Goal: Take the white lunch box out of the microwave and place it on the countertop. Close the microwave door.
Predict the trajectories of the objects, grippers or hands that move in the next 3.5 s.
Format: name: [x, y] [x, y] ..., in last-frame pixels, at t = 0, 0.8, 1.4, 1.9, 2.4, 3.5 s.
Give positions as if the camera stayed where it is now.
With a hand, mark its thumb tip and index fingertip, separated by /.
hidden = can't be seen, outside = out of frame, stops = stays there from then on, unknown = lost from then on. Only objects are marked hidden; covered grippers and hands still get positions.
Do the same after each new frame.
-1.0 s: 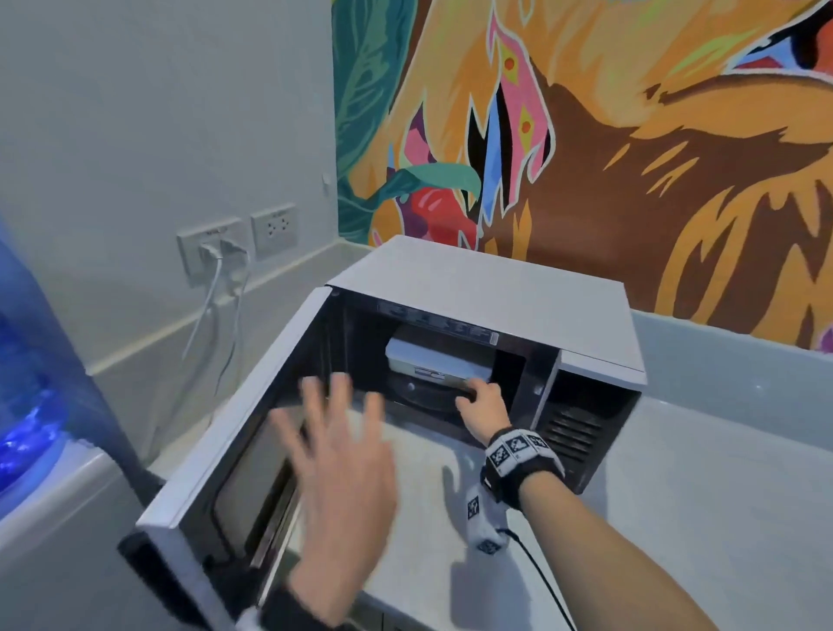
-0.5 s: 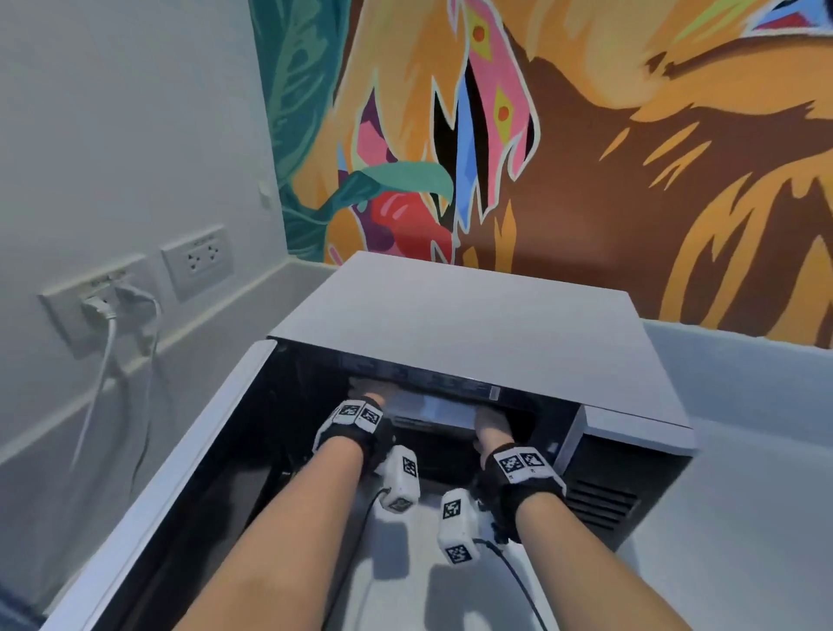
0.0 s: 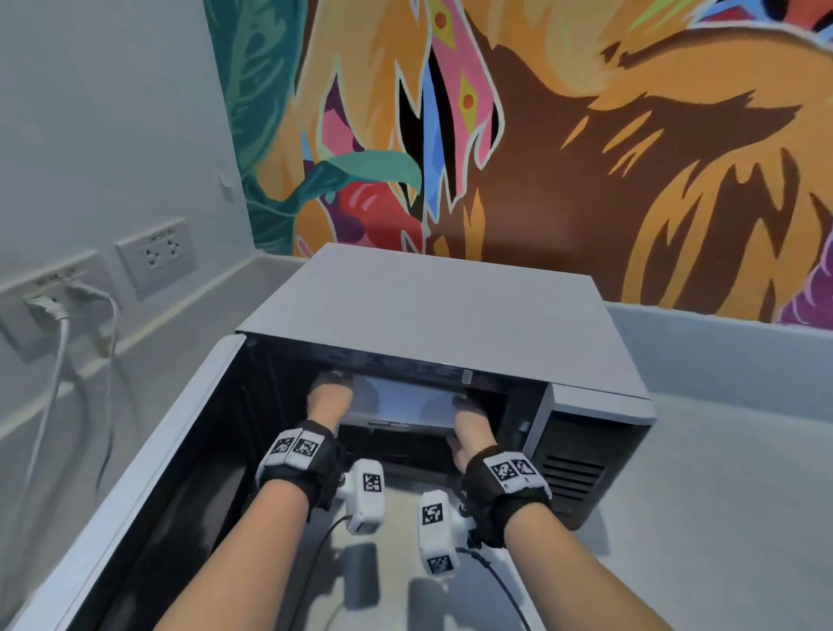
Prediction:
white lunch box: [401, 405] outside outside outside stops
microwave door: [163, 514] [163, 514] [163, 514] [163, 514] [302, 494] [371, 412]
left hand: [344, 384]/[338, 390] outside outside/[641, 608] unknown
right hand: [451, 413]/[451, 414] outside outside outside/[826, 624] [681, 574]/[645, 517] [544, 404]/[553, 403]

